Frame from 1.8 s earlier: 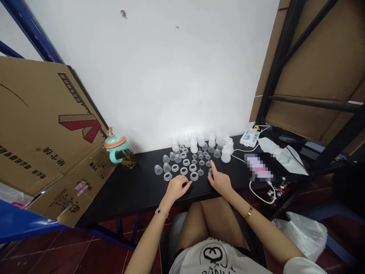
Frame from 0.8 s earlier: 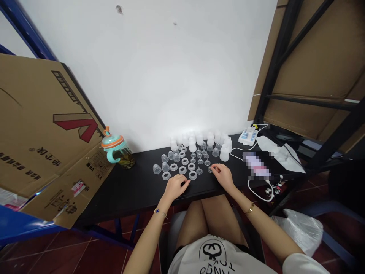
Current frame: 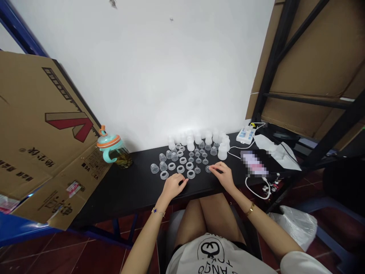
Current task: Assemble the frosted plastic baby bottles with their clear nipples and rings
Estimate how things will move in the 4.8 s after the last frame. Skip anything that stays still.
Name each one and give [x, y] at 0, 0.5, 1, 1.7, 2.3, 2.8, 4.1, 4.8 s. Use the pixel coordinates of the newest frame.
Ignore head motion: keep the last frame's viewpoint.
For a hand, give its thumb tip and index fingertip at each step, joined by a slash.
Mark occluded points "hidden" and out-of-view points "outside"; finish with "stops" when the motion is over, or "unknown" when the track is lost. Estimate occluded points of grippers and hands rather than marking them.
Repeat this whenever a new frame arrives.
clear silicone nipple: [208, 169] [213, 169] [214, 168] [213, 169] [215, 169] [213, 170] [193, 158] [198, 154]
frosted plastic screw ring: [191, 174] [191, 174] [191, 174] [191, 174] [191, 174] [190, 174] [189, 154] [192, 156]
left hand: [187, 179]/[185, 183] [187, 179]/[185, 183] [187, 179]/[185, 183] [187, 179]/[185, 184] [187, 179]/[189, 173] [192, 176]/[192, 176] [186, 152]/[186, 150] [189, 154]/[191, 151]
right hand: [210, 168]/[209, 168] [214, 165]/[213, 166] [215, 164]/[213, 164] [214, 164]/[213, 164] [214, 164]/[213, 164] [213, 164]/[212, 164] [194, 158]/[197, 161] [202, 154]/[198, 152]

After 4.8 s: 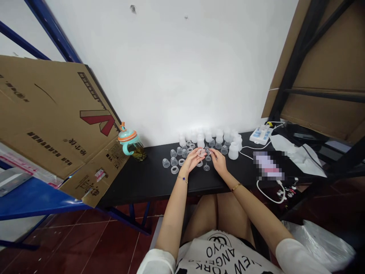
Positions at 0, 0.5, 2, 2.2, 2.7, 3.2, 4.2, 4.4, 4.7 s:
left hand: [199, 151]/[202, 148] [199, 150]/[201, 147] [196, 147]/[196, 143] [196, 147]/[197, 144] [199, 149]/[197, 143] [200, 149]/[199, 144] [200, 149]/[200, 146] [200, 149]/[201, 148] [198, 147]/[201, 149]
right hand: [212, 152]/[208, 150] [212, 152]/[210, 150] [207, 149]/[205, 147] [208, 149]/[206, 148] [207, 150]/[205, 149] stops

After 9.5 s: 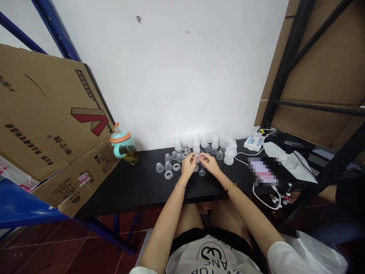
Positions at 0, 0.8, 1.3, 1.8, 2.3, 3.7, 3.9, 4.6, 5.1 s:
right hand: [200, 159]/[198, 156] [201, 157]/[200, 156] [200, 158]/[200, 156] [200, 158]/[200, 155] [199, 153]/[198, 151] stops

